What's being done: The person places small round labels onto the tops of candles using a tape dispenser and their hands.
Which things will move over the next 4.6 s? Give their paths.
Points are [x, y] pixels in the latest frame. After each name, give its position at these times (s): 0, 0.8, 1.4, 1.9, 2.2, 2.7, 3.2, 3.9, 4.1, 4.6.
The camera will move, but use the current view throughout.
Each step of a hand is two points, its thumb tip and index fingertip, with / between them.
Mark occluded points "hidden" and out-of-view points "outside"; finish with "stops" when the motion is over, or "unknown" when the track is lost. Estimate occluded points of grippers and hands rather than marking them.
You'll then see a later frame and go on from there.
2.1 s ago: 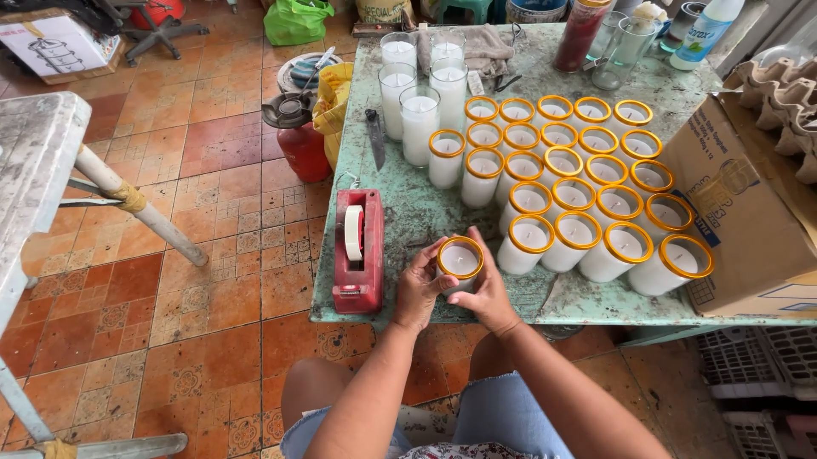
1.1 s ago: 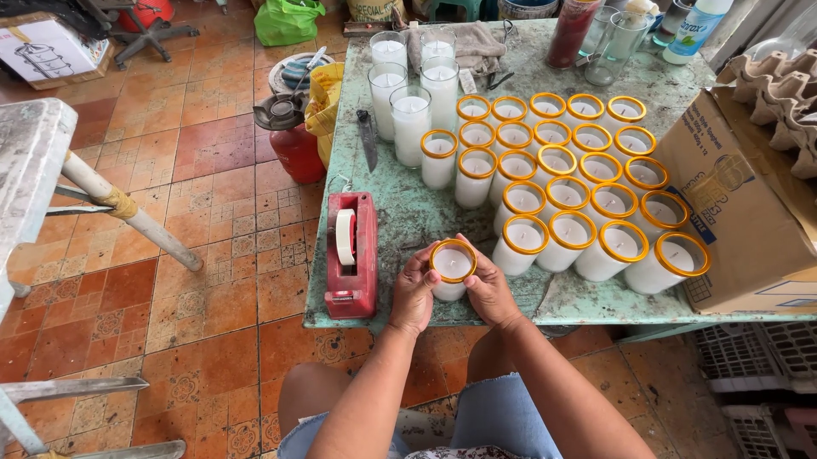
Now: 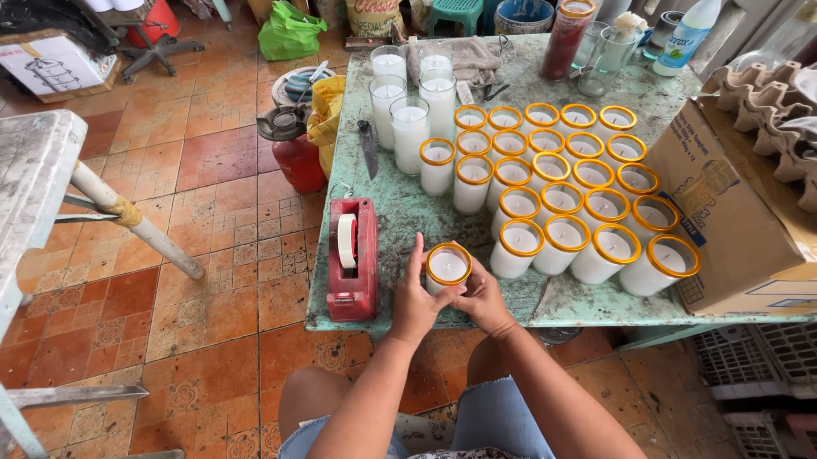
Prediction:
left hand: [466, 291]/[413, 235] [448, 294]/[398, 248] [410, 266]/[402, 235] [316, 269]/[314, 264] [333, 273]/[339, 290] [338, 308]/[337, 328] [353, 311]/[356, 319] [433, 305]/[418, 303] [438, 294]/[423, 292] [441, 282]/[425, 283]
right hand: [438, 299]/[453, 245] [439, 296]/[482, 235] [427, 296]/[473, 237] [419, 289]/[491, 245] [380, 330]/[389, 294] [360, 310]/[375, 268] [371, 315]/[380, 269] [453, 304]/[425, 255] stops

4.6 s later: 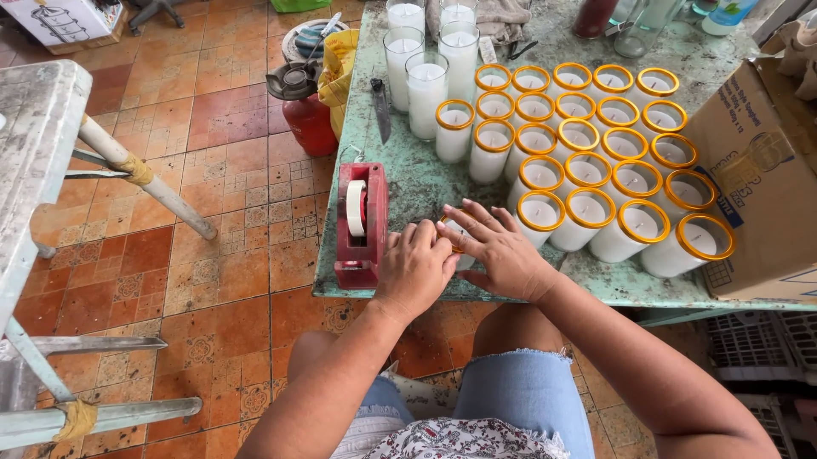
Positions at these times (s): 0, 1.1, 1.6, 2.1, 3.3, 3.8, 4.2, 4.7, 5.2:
left hand: [456, 257]/[439, 258] [479, 263]/[429, 200] [465, 264]/[437, 203] [453, 253]/[447, 220] [486, 257]/[434, 200] [464, 272]/[426, 198] [453, 266]/[437, 206] [467, 262]/[448, 212] [464, 258]/[448, 213]
right hand: [463, 277]/[437, 227] [456, 278]/[440, 235] [450, 275]/[441, 237] [444, 279]/[440, 241] [443, 263]/[473, 229] [446, 280]/[463, 225] [450, 281]/[462, 225] [459, 269]/[472, 214] [469, 268]/[471, 216]

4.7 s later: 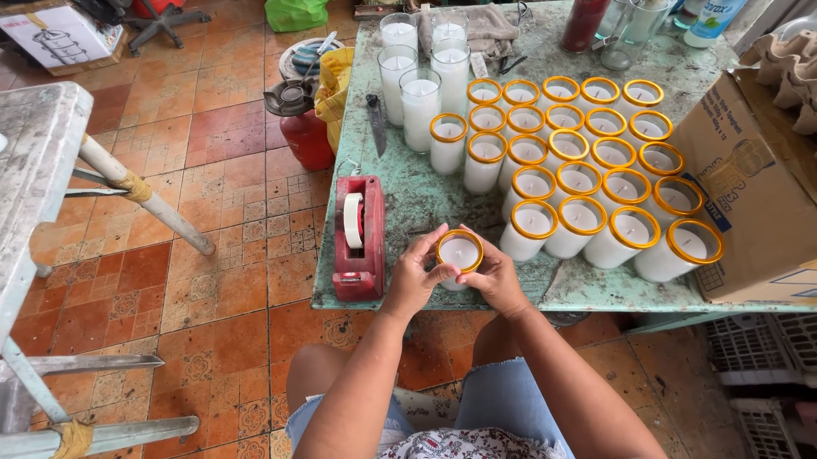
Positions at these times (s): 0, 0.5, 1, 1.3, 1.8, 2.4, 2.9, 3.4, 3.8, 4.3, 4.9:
white glass candle with gold rim: [457, 258] [457, 258] [457, 261] [455, 261] [456, 263] [447, 227] [446, 170] stops
white glass candle with gold rim: [484, 162] [484, 162] [484, 162] [484, 162] [484, 162] [484, 162] [484, 162] [484, 162] [488, 160] [481, 169] [463, 254]
left hand: [461, 272]/[442, 223] [458, 268]/[441, 224] [466, 286]/[437, 220] [452, 288]/[435, 230] [445, 271]/[438, 237] [473, 247]/[433, 208] [468, 185]/[433, 161] [505, 174]/[494, 100] [504, 169]/[501, 105] [495, 184]/[477, 95] [482, 291]/[472, 203]
right hand: [454, 279]/[465, 225] [464, 277]/[464, 226] [466, 281]/[468, 236] [462, 283]/[477, 231] [466, 273]/[471, 239] [489, 261]/[486, 236] [487, 262]/[489, 237] [482, 266]/[487, 240] [480, 265]/[485, 238] [476, 266]/[500, 228] [448, 284]/[475, 229]

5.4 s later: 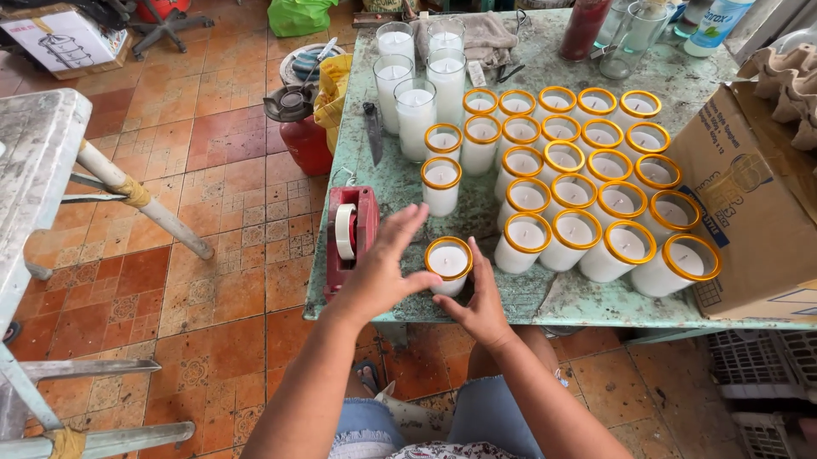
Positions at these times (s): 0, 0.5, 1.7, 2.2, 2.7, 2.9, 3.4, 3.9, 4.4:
white glass candle with gold rim: [448, 265] [441, 266] [441, 266] [441, 266] [430, 260] stops
left hand: [443, 282]/[427, 203] [304, 269]/[308, 268] [343, 298]/[349, 306] [391, 318]/[384, 318] [430, 291]/[414, 291] [431, 286]/[416, 287] [436, 285]/[418, 288] [439, 276]/[418, 285] [446, 283]/[405, 257]
right hand: [436, 300]/[474, 236] [398, 344]/[404, 311] [360, 307]/[374, 257] [447, 300]/[424, 256] [437, 286]/[414, 240] [438, 296]/[410, 246] [438, 284]/[411, 255] stops

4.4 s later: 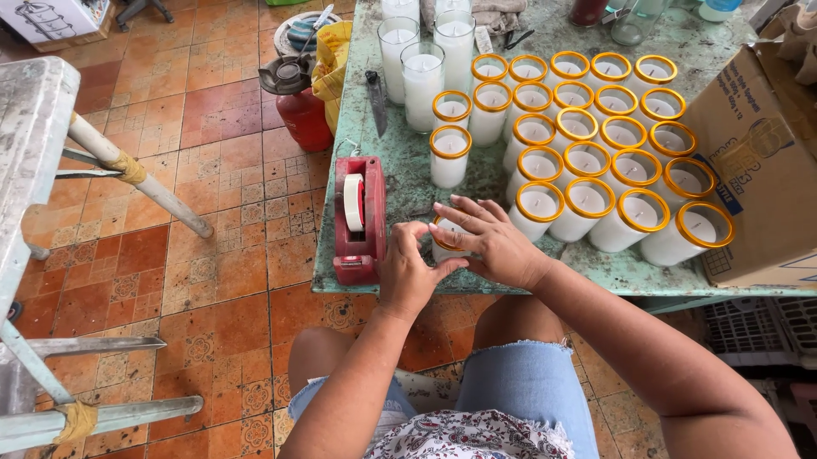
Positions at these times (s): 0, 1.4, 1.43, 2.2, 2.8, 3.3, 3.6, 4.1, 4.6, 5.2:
left hand: [465, 258]/[423, 232] [437, 262]/[432, 210] [445, 266]/[430, 209] [460, 266]/[416, 197] [457, 253]/[434, 208] [476, 262]/[455, 193] [412, 227]/[386, 187] [344, 234]/[348, 253] [349, 284]/[350, 298] [379, 292]/[380, 305]
right hand: [455, 264]/[428, 231] [459, 264]/[441, 217] [458, 265]/[456, 208] [454, 276]/[472, 198] [444, 276]/[486, 208] [459, 276]/[493, 210] [433, 264]/[477, 223] [386, 300]/[392, 264] [369, 279]/[381, 236] [400, 324]/[398, 289]

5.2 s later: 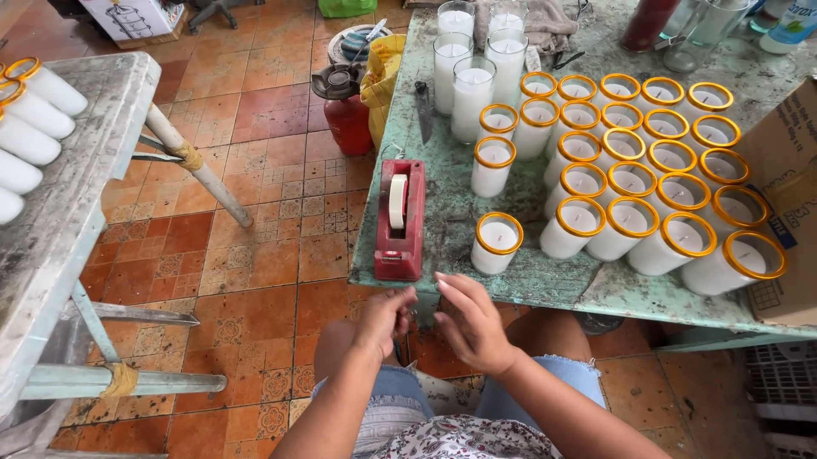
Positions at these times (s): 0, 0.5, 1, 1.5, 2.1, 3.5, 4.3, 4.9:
left hand: [413, 288]/[413, 301] [474, 273]/[458, 268] [481, 255]/[464, 253] [486, 254]/[462, 254] [496, 252]/[474, 190] [501, 270]/[481, 207] [522, 272]/[491, 198] [527, 268]/[468, 196]
right hand: [434, 316]/[437, 281] [483, 278]/[470, 226] [483, 278]/[470, 229] [485, 269]/[471, 233] [495, 264]/[473, 241] [492, 283]/[504, 204] [485, 278]/[507, 207] [478, 272]/[516, 213]

